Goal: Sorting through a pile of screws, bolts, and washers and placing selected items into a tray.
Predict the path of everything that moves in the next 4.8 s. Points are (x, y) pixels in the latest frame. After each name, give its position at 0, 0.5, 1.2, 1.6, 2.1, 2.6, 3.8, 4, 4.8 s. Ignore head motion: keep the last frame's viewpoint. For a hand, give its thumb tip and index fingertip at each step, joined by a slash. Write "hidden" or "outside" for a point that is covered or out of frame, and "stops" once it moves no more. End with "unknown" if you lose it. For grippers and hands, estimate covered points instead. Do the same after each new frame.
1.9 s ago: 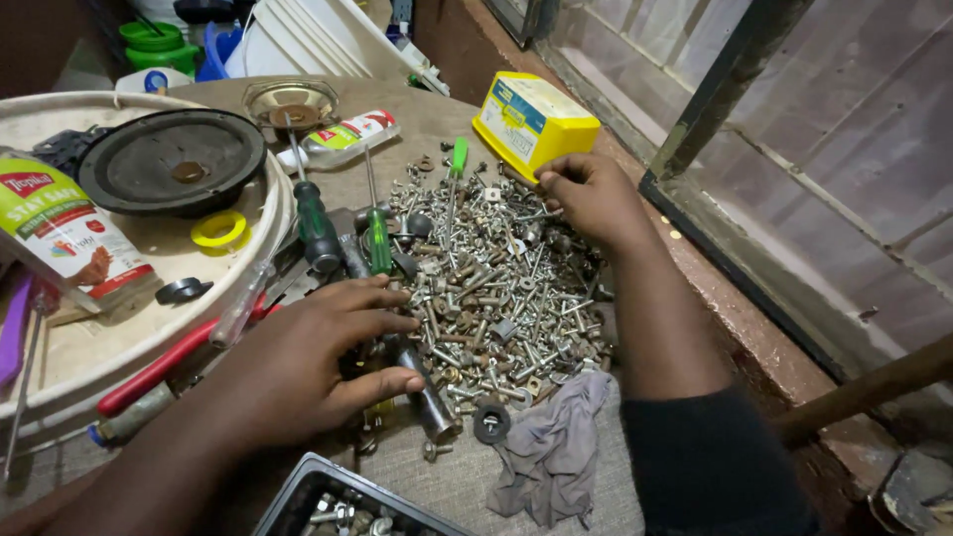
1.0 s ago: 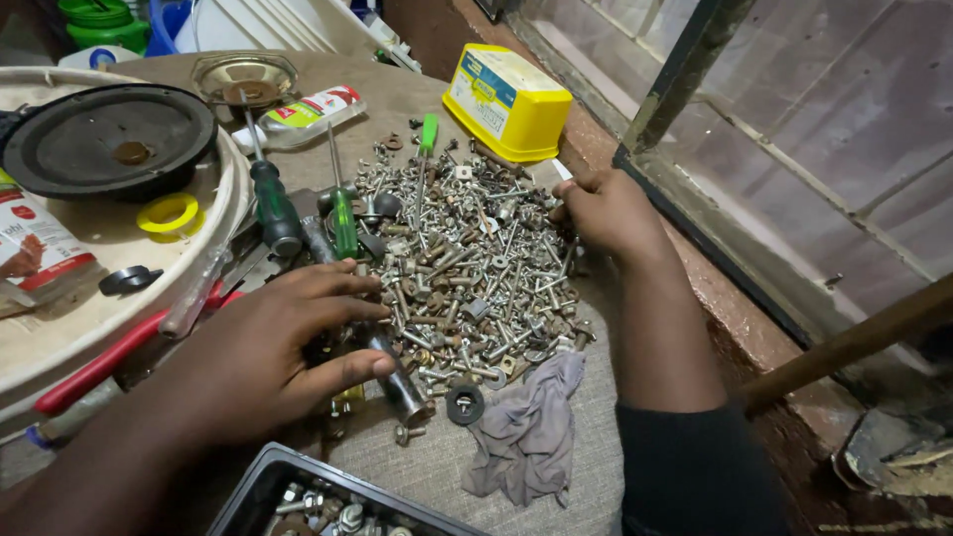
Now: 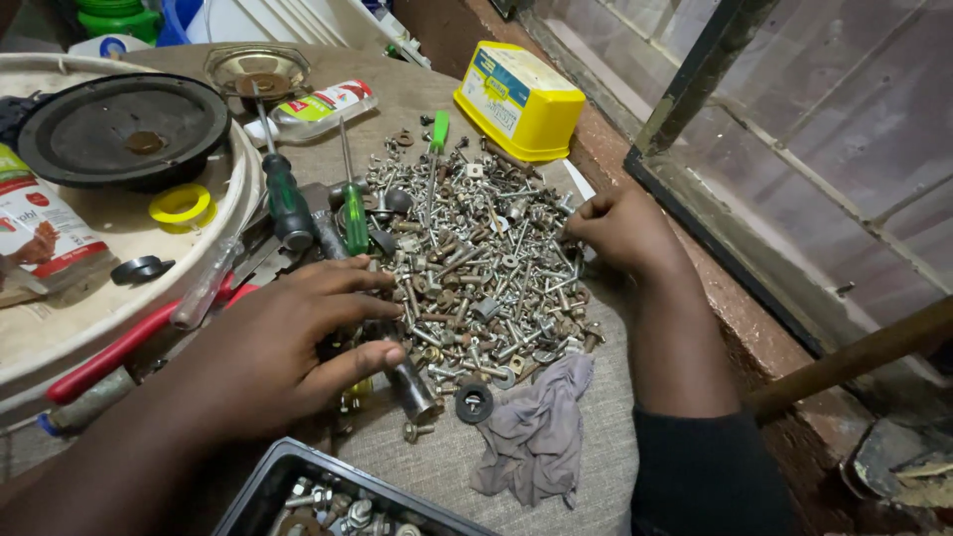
left hand: (395, 356)/(405, 322) (400, 363)/(407, 320) (396, 366)/(403, 321) (397, 365)/(403, 319) (397, 367)/(405, 320) (402, 368)/(410, 320) (405, 368)/(411, 319) (404, 367)/(408, 319) (308, 217)/(308, 190)
right hand: (566, 232)/(568, 239) (605, 181)/(592, 169) (572, 192)/(566, 184) (541, 210)/(536, 197) (526, 212)/(520, 191) (572, 179)/(564, 170) (545, 206)/(524, 181) (542, 204)/(528, 181) (327, 226)/(301, 169)

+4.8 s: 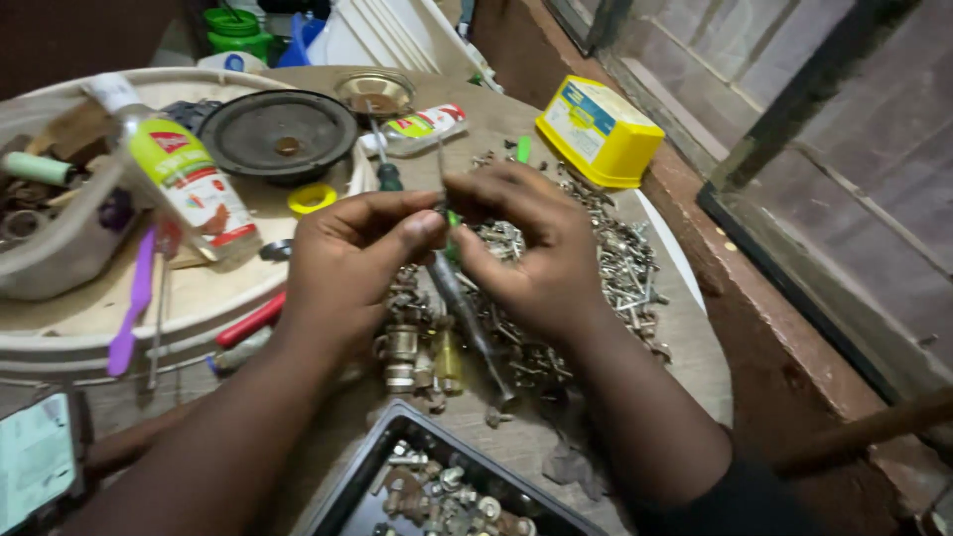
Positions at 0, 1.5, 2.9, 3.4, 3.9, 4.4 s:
small metal screw: hidden (459, 233) (465, 246) stops
left hand: (434, 220)/(434, 197) (451, 235)/(452, 210) (460, 255)/(461, 231) (455, 257)/(460, 240) (456, 263)/(463, 250) (453, 256)/(463, 248)
right hand: (455, 228)/(444, 180) (471, 230)/(465, 252) (477, 224)/(476, 262) (481, 231)/(472, 241) (476, 234)/(472, 275) (471, 250)/(468, 245)

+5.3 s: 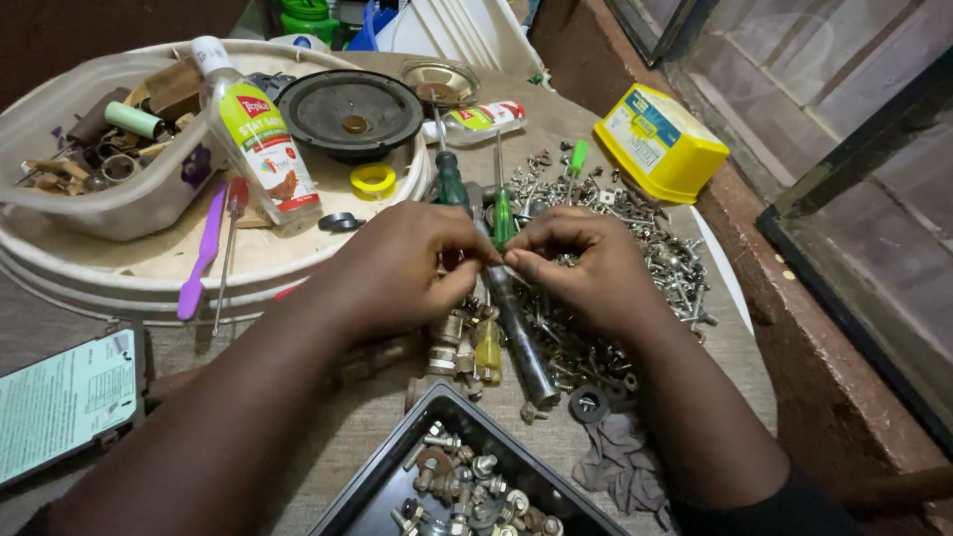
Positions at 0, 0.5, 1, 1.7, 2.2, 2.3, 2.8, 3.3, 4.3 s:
small metal screw: (489, 294) (473, 320) (472, 295) hidden hidden hidden hidden hidden hidden
small metal nut: hidden hidden hidden hidden hidden hidden hidden (491, 289) (485, 263)
left hand: (477, 267)/(492, 268) (456, 316)/(432, 314) (466, 293)/(452, 289) (463, 301)/(471, 297) (456, 270)/(455, 268) (449, 293)/(450, 291) (418, 257)/(422, 253) (431, 270)/(438, 267) (464, 297)/(482, 245)
right hand: (511, 258)/(514, 252) (527, 253)/(512, 239) (520, 262)/(506, 263) (495, 289)/(484, 277) (467, 320)/(454, 299) (477, 319)/(468, 290) (495, 309)/(483, 302) (503, 288)/(489, 283) (489, 261)/(485, 259)

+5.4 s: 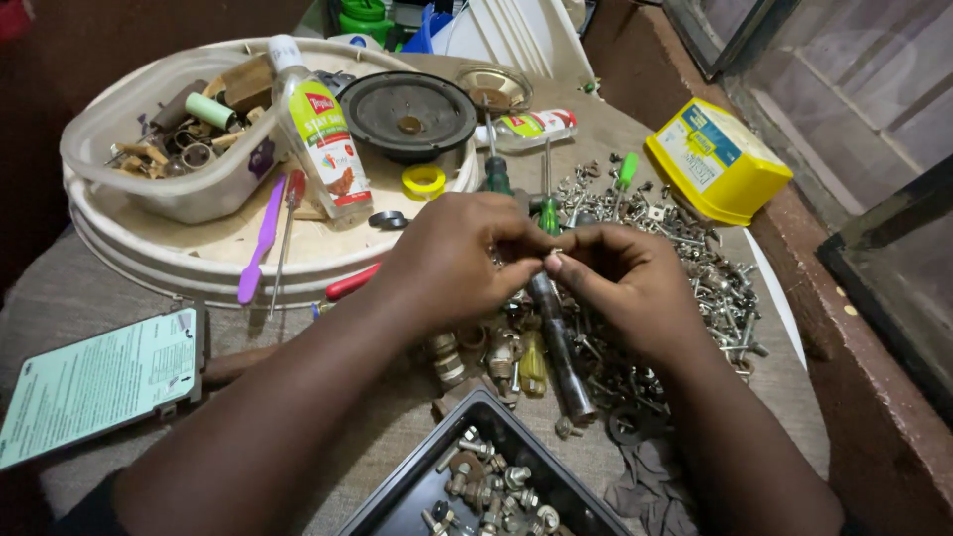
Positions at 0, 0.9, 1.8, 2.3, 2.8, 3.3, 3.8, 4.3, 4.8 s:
small metal nut: (555, 253) (564, 242) (572, 251) (569, 247) hidden hidden hidden (584, 231) hidden
short silver bolt: (546, 259) (558, 247) (566, 255) (564, 251) (566, 249) (561, 245) (557, 241) (538, 220) (539, 291)
left hand: (538, 263)/(550, 248) (556, 246)/(563, 239) (556, 248)/(566, 252) (559, 254)/(565, 251) (559, 251)/(566, 248) (557, 254)/(565, 256) (545, 253)/(545, 257) (529, 223)/(547, 214) (531, 256)/(530, 248)
right hand: (544, 262)/(546, 246) (568, 253)/(557, 247) (599, 225)/(568, 256) (578, 247)/(569, 244) (589, 242)/(572, 272) (580, 247)/(558, 257) (569, 250)/(548, 268) (599, 234)/(576, 237) (581, 275)/(571, 286)

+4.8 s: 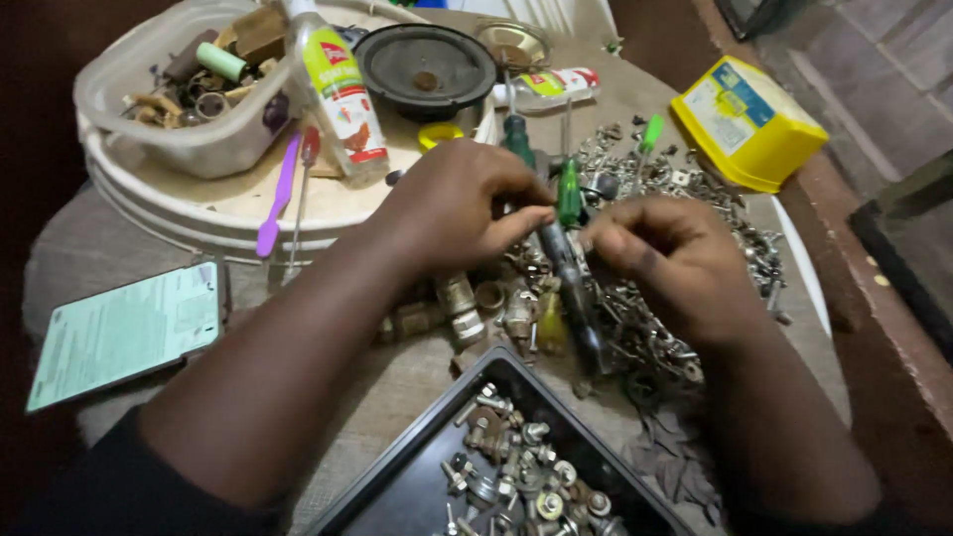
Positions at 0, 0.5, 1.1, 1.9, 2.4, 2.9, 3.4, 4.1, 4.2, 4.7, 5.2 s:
short silver bolt: (558, 249) (556, 316) hidden hidden hidden hidden hidden hidden hidden hidden hidden
left hand: (550, 214)/(548, 207) (549, 318)/(522, 309) (571, 286)/(563, 276) (567, 280)/(562, 270) (561, 274)/(557, 258) (549, 245)/(566, 182) (550, 247)/(564, 197) (550, 251)/(562, 209) stops
right hand: (602, 233)/(591, 245) (590, 224)/(586, 223) (592, 220)/(588, 216) (590, 216)/(591, 201) (575, 241)/(577, 225) (685, 190)/(687, 172) (650, 214)/(644, 199) stops

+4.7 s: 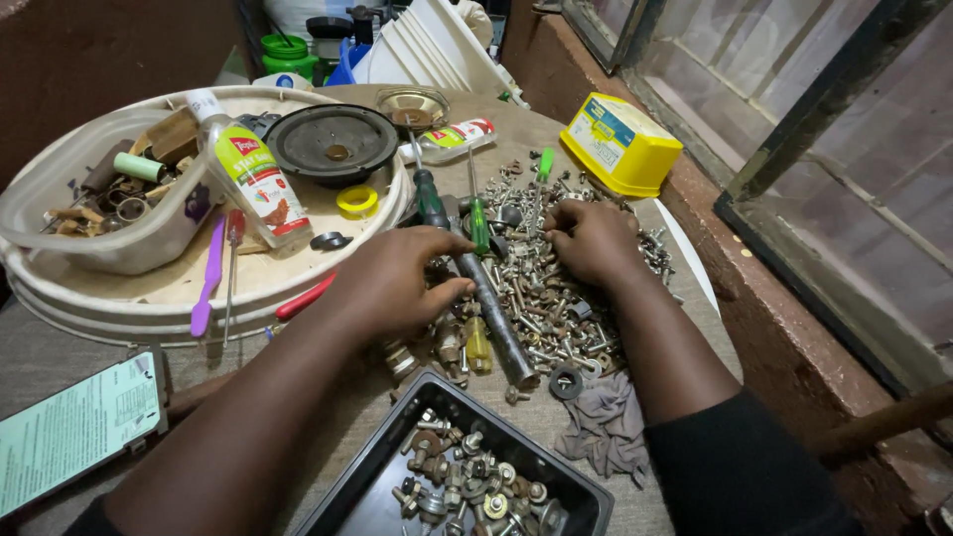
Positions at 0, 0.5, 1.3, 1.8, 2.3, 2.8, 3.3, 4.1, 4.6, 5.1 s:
left hand: (467, 284)/(472, 249) (467, 284)/(471, 247) (467, 283)/(474, 249) (483, 258)/(494, 245) (484, 272)/(479, 258) (474, 271)/(478, 253) (476, 286)/(478, 272) (473, 285)/(479, 271) (477, 285)/(483, 268) (469, 291)/(475, 275)
right hand: (551, 236)/(549, 227) (554, 237)/(550, 226) (537, 214)/(527, 210) (501, 229)/(467, 196) (635, 162)/(619, 151) (638, 159)/(636, 156) (572, 200)/(561, 190) (571, 223)/(565, 216) (559, 233)/(528, 223) (556, 250)/(542, 249)

